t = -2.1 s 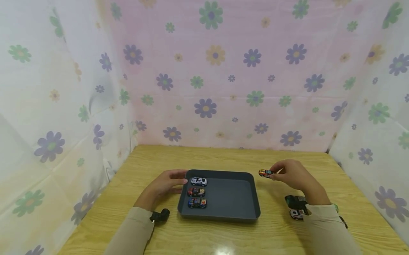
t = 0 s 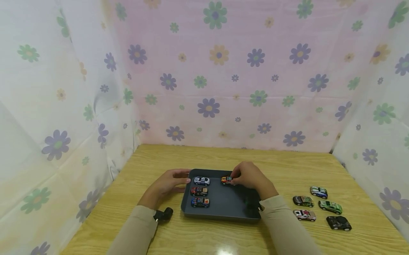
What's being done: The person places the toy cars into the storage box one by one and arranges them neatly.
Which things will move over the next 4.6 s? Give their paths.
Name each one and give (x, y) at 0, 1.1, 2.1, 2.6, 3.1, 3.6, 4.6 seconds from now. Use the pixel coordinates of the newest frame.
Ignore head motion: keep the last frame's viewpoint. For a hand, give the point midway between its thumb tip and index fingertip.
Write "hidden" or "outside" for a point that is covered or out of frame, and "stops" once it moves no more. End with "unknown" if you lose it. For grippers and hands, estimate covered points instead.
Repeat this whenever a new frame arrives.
right hand: (226, 181) (220, 183) (227, 175) (247, 174) (272, 176) (290, 185) (298, 199)

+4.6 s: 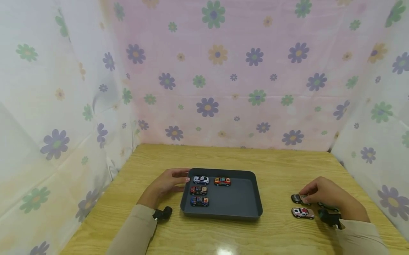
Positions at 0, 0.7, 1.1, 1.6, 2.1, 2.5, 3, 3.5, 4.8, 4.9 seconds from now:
dark green toy car: (301, 199) (296, 199) (293, 199) (288, 198) (281, 190) (273, 186) (262, 181) (250, 180) (224, 185) (223, 186)
right hand: (296, 198) (292, 198) (289, 197) (285, 198) (276, 191) (268, 186) (259, 181) (246, 180) (220, 186) (219, 187)

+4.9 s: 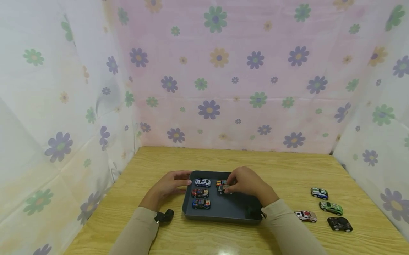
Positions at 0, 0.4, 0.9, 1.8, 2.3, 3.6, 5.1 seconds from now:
white and red toy car: (306, 216) (306, 216) (306, 216) (306, 216) (306, 216) (305, 215) (293, 208)
right hand: (221, 189) (219, 193) (219, 194) (228, 188) (256, 187) (301, 214) (289, 208)

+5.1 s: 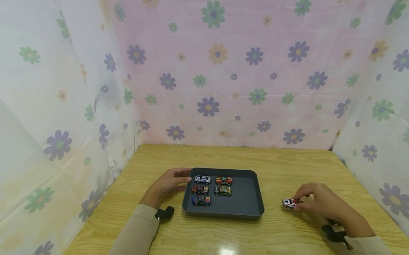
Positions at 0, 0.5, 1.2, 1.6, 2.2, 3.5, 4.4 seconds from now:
white and red toy car: (292, 204) (282, 196) (268, 183) (258, 178) (247, 178) (228, 194) (225, 202)
right hand: (288, 204) (279, 197) (264, 184) (254, 179) (243, 179) (224, 194) (221, 202)

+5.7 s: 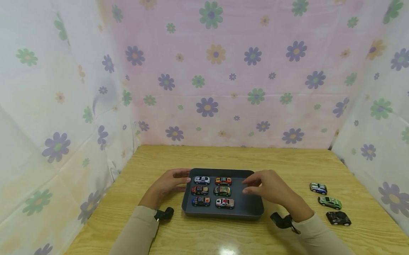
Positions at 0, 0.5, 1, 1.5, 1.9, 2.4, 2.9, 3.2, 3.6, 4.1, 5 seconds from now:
white, blue and green toy car: (318, 188) (318, 188) (318, 188) (318, 188) (318, 188) (317, 188) (313, 186) (308, 186) (304, 186) (300, 185) (290, 185)
right hand: (239, 188) (265, 173) (298, 170) (311, 177) (312, 181) (312, 184) (307, 183) (303, 183) (299, 182) (294, 181) (285, 182)

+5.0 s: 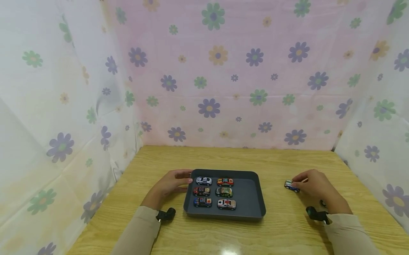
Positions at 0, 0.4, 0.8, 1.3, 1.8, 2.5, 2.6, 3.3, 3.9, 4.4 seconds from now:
white, blue and green toy car: (292, 186) (291, 183) (284, 176) (272, 171) (260, 168) (246, 174) (245, 175) (247, 181) stops
right hand: (287, 183) (287, 183) (279, 177) (267, 170) (256, 168) (241, 173) (241, 174) (241, 179) stops

